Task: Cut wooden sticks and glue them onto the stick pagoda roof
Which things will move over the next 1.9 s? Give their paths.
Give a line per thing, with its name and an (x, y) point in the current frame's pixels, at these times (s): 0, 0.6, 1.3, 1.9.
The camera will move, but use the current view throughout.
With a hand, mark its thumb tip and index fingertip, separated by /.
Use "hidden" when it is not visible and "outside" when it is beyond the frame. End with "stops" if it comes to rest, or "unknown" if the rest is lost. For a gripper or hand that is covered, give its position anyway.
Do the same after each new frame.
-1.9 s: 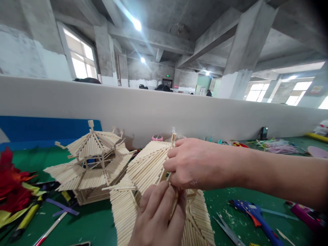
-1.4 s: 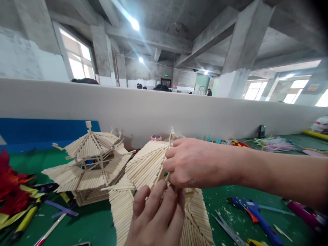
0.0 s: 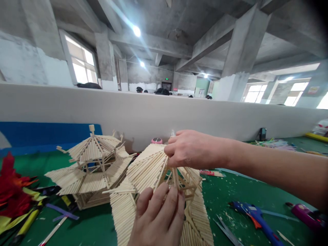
right hand: (173, 165)/(178, 168) (174, 166)/(182, 169) (181, 152)/(178, 155) (180, 154)/(177, 157)

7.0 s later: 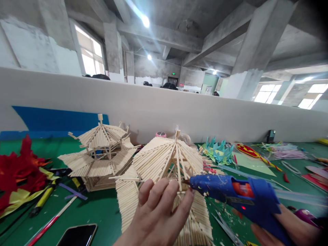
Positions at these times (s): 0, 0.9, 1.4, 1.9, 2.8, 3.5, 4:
blue hot glue gun: hidden hidden hidden (267, 225) (290, 235) hidden hidden
thin wooden stick: hidden hidden hidden hidden (198, 174) (186, 168) (181, 164)
left hand: (182, 205)/(190, 194) (182, 209)/(187, 194) (183, 202)/(188, 190) (186, 202)/(189, 192) (177, 197)/(182, 192) (182, 202)/(185, 189) (179, 195)/(185, 189)

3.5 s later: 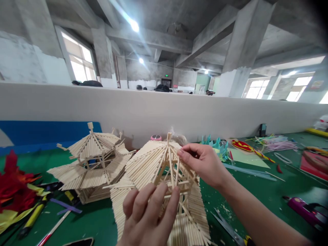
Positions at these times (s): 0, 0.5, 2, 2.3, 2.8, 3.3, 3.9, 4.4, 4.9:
blue hot glue gun: hidden hidden (247, 167) (222, 151) (211, 149) stops
thin wooden stick: (177, 171) (173, 167) stops
left hand: (174, 205)/(177, 192) (171, 199)/(177, 192) (169, 202)/(177, 191) (169, 198)/(177, 191) (169, 199)/(177, 191) (171, 202)/(177, 194) (171, 201)/(177, 193) stops
right hand: (179, 153)/(178, 160) (178, 144)/(179, 155) (248, 175)/(240, 175) (221, 166)/(227, 172) (211, 163)/(209, 156) stops

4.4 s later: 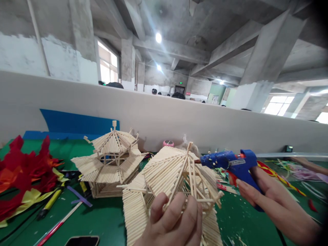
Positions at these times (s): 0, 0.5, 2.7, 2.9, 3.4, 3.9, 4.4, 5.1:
blue hot glue gun: (236, 165) (235, 164) hidden hidden hidden outside stops
left hand: (194, 218)/(198, 210) (194, 216)/(199, 211) (198, 221)/(203, 209) (199, 221)/(204, 208) (198, 218)/(203, 205) (197, 208)/(203, 202) (193, 211)/(199, 204) (193, 214)/(198, 205)

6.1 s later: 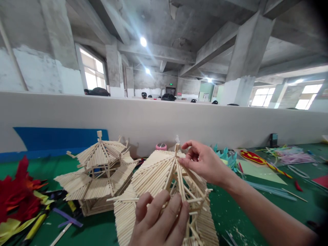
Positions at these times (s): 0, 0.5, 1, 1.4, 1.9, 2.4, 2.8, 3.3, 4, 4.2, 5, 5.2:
thin wooden stick: (180, 179) (180, 179) (181, 179) (182, 179) (185, 186) (185, 180) (183, 180) stops
left hand: (179, 217)/(187, 207) (180, 217)/(187, 209) (179, 219)/(187, 208) (180, 216)/(187, 208) (177, 218)/(181, 210) (183, 220)/(192, 208) (185, 229)/(191, 211) (181, 227)/(189, 210) (182, 229)/(188, 210) (182, 220)/(188, 206) (182, 217)/(188, 207) (181, 218)/(189, 208)
right hand: (180, 160)/(182, 152) (182, 157)/(182, 152) (183, 160)/(181, 153) (191, 153)/(190, 148) (249, 234)/(249, 245) (208, 239)/(199, 206) (197, 218)/(190, 186) (199, 214)/(189, 185) (197, 215)/(189, 180) (195, 210)/(187, 176) stops

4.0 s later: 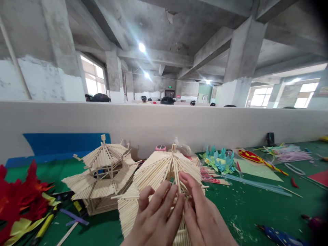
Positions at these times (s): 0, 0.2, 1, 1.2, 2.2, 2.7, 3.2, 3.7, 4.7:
left hand: (176, 214)/(182, 200) (177, 208)/(183, 198) (177, 204)/(183, 197) (176, 205)/(183, 199) (179, 201)/(183, 194) (178, 200)/(183, 195) (178, 199)/(183, 195) (178, 202)/(184, 195) unknown
right hand: (190, 204)/(183, 174) (189, 200)/(182, 171) (189, 199)/(182, 171) (189, 200)/(182, 171) (185, 161)/(186, 167) (182, 162)/(183, 168) (182, 162)/(184, 168) (184, 162)/(185, 167) outside

